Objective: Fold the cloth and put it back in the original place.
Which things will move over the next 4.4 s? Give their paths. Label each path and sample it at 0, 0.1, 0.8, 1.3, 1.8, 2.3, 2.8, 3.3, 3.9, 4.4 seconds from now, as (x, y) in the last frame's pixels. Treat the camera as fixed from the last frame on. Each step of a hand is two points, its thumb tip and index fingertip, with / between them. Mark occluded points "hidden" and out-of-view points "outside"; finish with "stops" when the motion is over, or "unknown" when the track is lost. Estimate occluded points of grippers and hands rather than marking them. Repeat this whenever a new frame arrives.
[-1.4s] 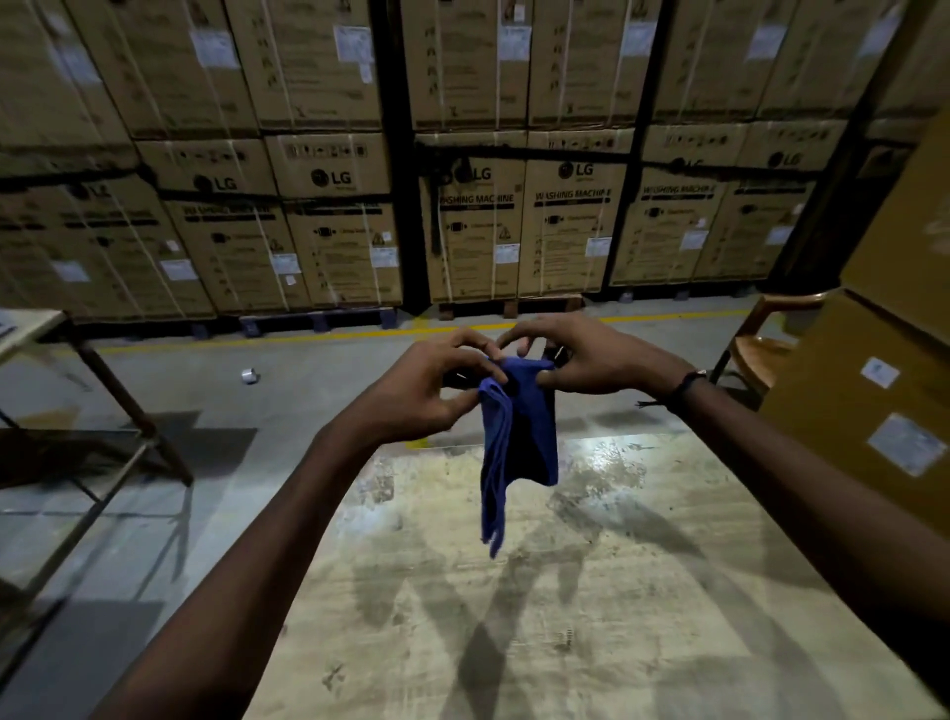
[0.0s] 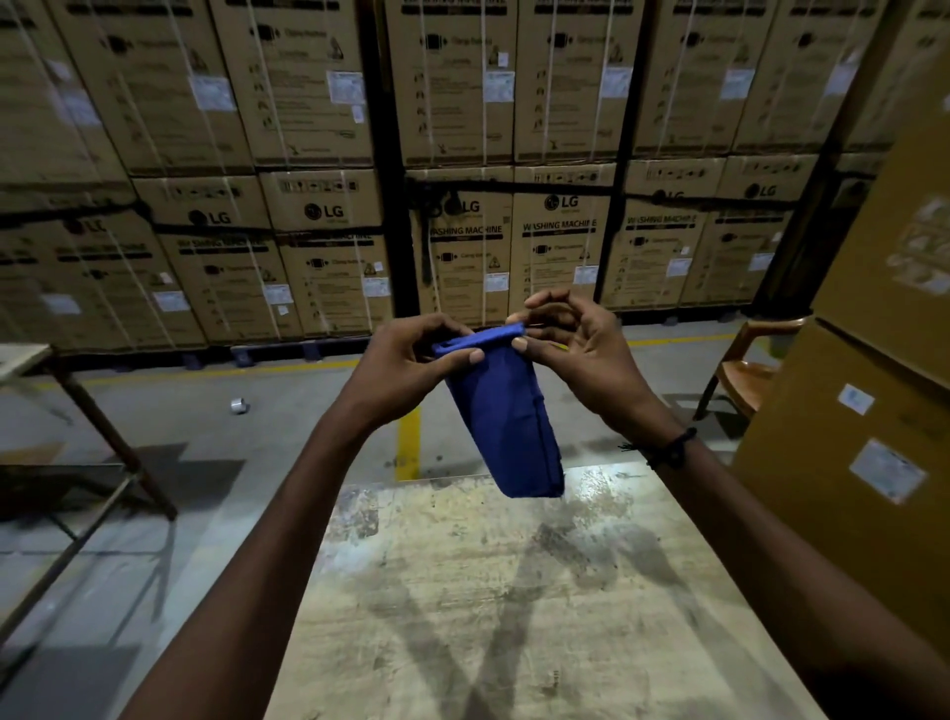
blue cloth: (508, 413) (498, 409) (461, 392) (440, 427) (337, 656) outside outside outside outside outside
left hand: (475, 352)/(473, 338) (470, 344)/(468, 328) (428, 335)/(402, 326) (430, 453)/(396, 337) outside/(279, 593) outside outside outside outside outside
right hand: (520, 344)/(530, 309) (514, 343)/(529, 305) (493, 338)/(515, 323) (452, 438)/(459, 331) (372, 694)/(341, 519) outside outside outside outside/(231, 711) outside/(214, 714)

